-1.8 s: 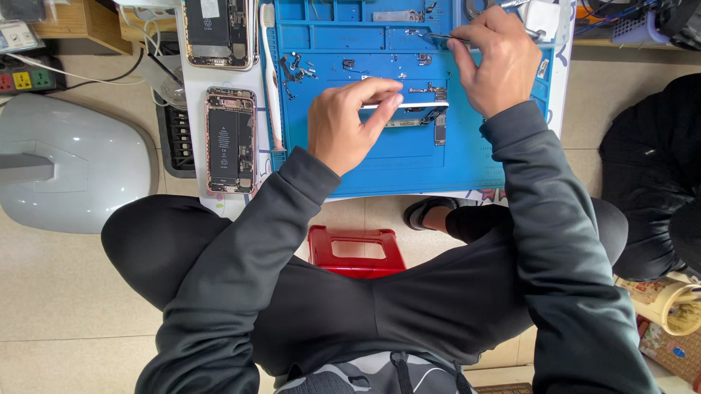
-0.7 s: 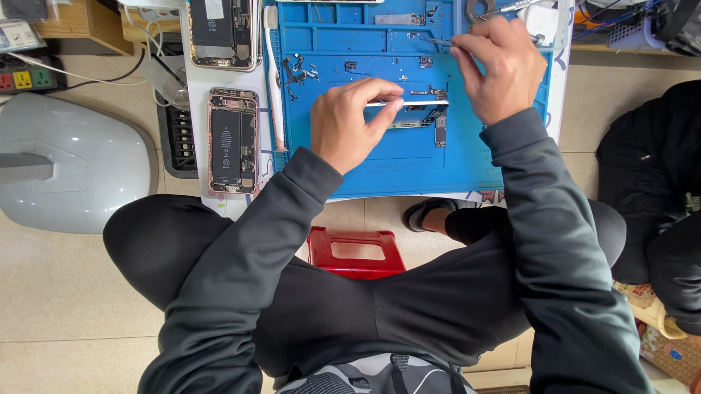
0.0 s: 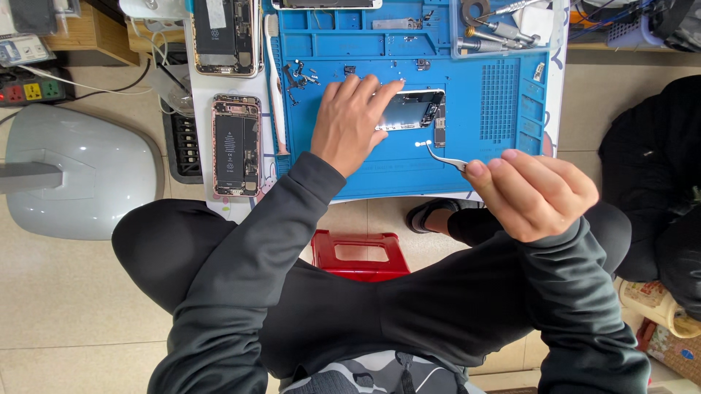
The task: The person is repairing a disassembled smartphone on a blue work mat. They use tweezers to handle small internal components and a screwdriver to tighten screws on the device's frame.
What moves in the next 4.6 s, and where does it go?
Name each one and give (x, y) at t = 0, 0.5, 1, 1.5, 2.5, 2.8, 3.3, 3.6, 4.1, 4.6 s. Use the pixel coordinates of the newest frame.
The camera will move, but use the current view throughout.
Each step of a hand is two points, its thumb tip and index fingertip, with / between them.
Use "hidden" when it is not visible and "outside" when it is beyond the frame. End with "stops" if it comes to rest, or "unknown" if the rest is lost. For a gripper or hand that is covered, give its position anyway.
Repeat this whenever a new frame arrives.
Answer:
metal tweezers: (460, 164) (424, 129) (414, 132) stops
small silver bracket: (423, 143) (397, 127) (389, 127) hidden hidden hidden hidden hidden hidden hidden
left hand: (383, 132)/(398, 82) (381, 125)/(397, 81) (383, 128)/(396, 81) (382, 126)/(396, 81) (373, 110)/(396, 97) stops
right hand: (468, 161)/(473, 167) (429, 125)/(428, 125) (423, 126)/(421, 128) stops

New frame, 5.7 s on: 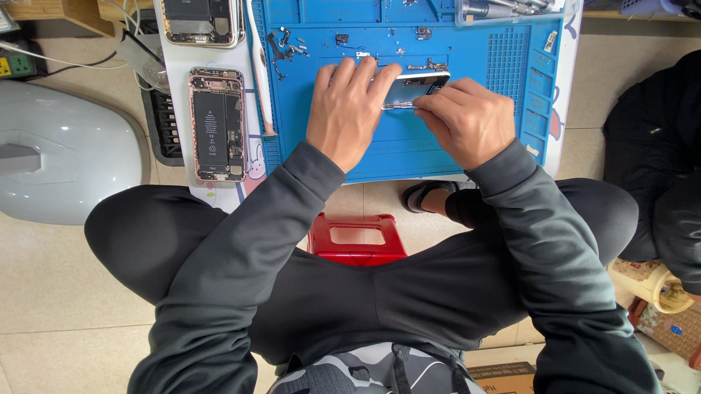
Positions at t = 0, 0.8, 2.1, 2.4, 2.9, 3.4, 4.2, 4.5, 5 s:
left hand: (369, 85)/(393, 68) (370, 84)/(394, 68) (368, 90)/(393, 68) (382, 102)/(393, 69) (383, 101)/(394, 68) (381, 99)/(393, 68) (382, 103)/(393, 68) stops

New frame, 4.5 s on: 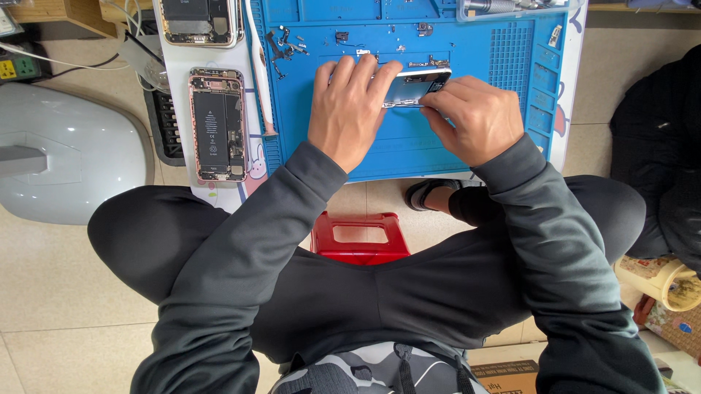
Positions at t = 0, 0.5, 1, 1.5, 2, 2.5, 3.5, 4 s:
metal tweezers: (418, 106) (418, 105) (417, 106) (417, 106) (422, 106) (524, 69) outside outside
left hand: (380, 103)/(393, 67) (378, 103)/(393, 66) (377, 101)/(394, 66) (379, 102)/(394, 65) (378, 101)/(394, 64) (377, 88)/(396, 68) (391, 86)/(393, 60) (391, 77)/(387, 65)
right hand: (427, 102)/(426, 101) (426, 102)/(423, 100) (425, 103)/(423, 100) (425, 102)/(422, 99) (425, 103)/(426, 100) (541, 92)/(516, 56) outside outside

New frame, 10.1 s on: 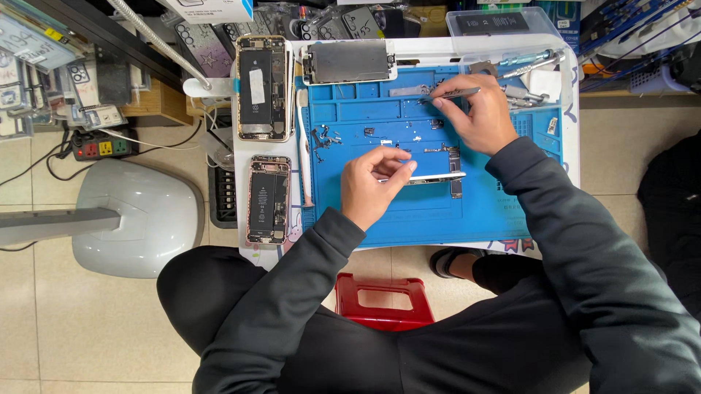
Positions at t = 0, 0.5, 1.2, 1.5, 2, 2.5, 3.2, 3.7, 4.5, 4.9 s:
metal tweezers: (452, 94) (453, 96) (452, 96) (452, 96) (433, 100) (433, 105) (468, 92) (554, 158) (460, 191) (456, 191)
left hand: (413, 167)/(410, 158) (413, 165)/(410, 158) (413, 164)/(411, 157) (412, 164)/(411, 158) (411, 165)/(410, 158) (409, 164)/(410, 159) (410, 163)/(408, 167) (415, 166)/(417, 166) (406, 188)/(407, 168) (408, 183)/(406, 167)
right hand: (435, 95)/(433, 93) (435, 98)/(434, 96) (436, 97)/(433, 96) (437, 97)/(432, 96) (426, 102)/(424, 101) (426, 106)/(424, 105) (450, 96)/(447, 105) (527, 151)/(522, 152) (446, 186)/(441, 184) (443, 187)/(439, 185)

